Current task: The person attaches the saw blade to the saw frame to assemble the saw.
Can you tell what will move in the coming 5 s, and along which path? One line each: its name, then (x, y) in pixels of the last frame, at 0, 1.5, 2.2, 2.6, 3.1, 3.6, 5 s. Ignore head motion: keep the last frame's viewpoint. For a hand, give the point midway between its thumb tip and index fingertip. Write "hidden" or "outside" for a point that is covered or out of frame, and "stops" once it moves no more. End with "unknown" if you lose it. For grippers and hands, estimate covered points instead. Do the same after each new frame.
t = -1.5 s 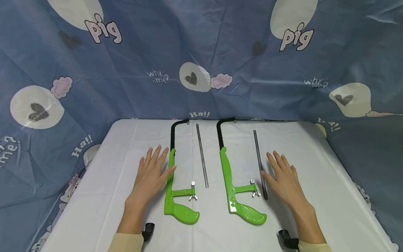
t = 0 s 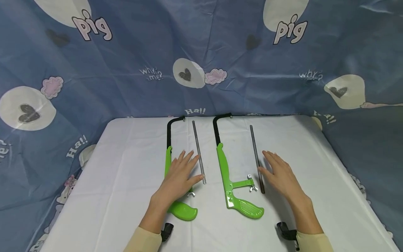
left hand: (198, 165) (225, 178) (228, 182) (229, 186) (229, 188) (229, 187) (230, 184)
right hand: (257, 160) (253, 165) (253, 165) (253, 168) (254, 171) (255, 172) (255, 168)

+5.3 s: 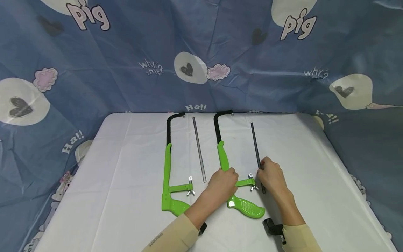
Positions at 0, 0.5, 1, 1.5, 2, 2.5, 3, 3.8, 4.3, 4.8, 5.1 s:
metal hacksaw blade: (258, 157) (256, 157) (253, 154) (249, 152) (247, 150) (245, 146) stops
right hand: (257, 167) (256, 167) (253, 165) (250, 161) (247, 157) (244, 154) stops

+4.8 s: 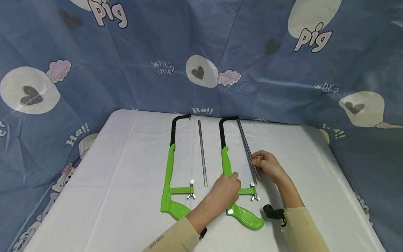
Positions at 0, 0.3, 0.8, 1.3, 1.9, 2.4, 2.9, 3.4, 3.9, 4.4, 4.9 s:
right hand: (248, 159) (248, 159) (248, 160) (247, 161) (246, 162) (245, 162) (245, 162) (246, 161) (247, 161) (248, 162) (250, 166)

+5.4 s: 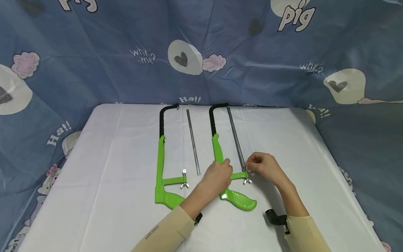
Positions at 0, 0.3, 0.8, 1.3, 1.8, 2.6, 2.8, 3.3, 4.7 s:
right hand: (243, 164) (243, 170) (245, 178) (245, 182) stops

